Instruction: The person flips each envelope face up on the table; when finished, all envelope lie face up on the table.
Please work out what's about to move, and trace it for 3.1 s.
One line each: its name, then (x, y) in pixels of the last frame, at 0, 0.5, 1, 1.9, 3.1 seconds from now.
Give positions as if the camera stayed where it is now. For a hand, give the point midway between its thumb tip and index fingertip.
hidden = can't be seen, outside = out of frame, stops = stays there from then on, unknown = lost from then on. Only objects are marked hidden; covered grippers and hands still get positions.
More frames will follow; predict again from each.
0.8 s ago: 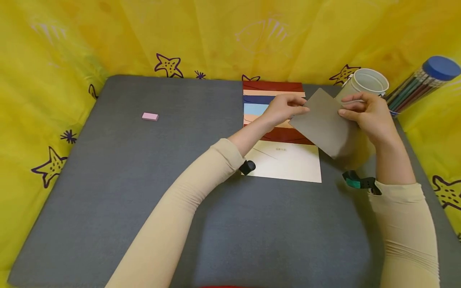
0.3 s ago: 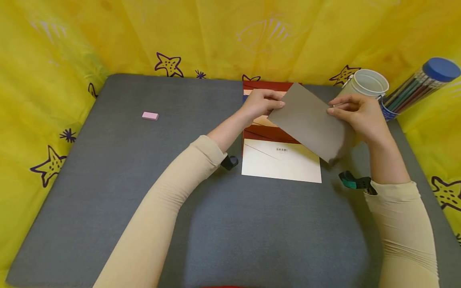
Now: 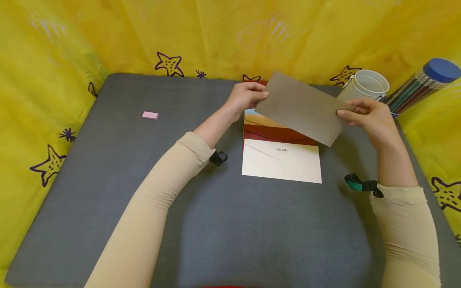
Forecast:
gold envelope: (303, 109) (302, 105) (298, 109) (296, 131) (281, 179)
left hand: (267, 91) (262, 94) (260, 102) (258, 112) (245, 157)
right hand: (341, 110) (345, 116) (348, 116) (332, 126) (318, 168)

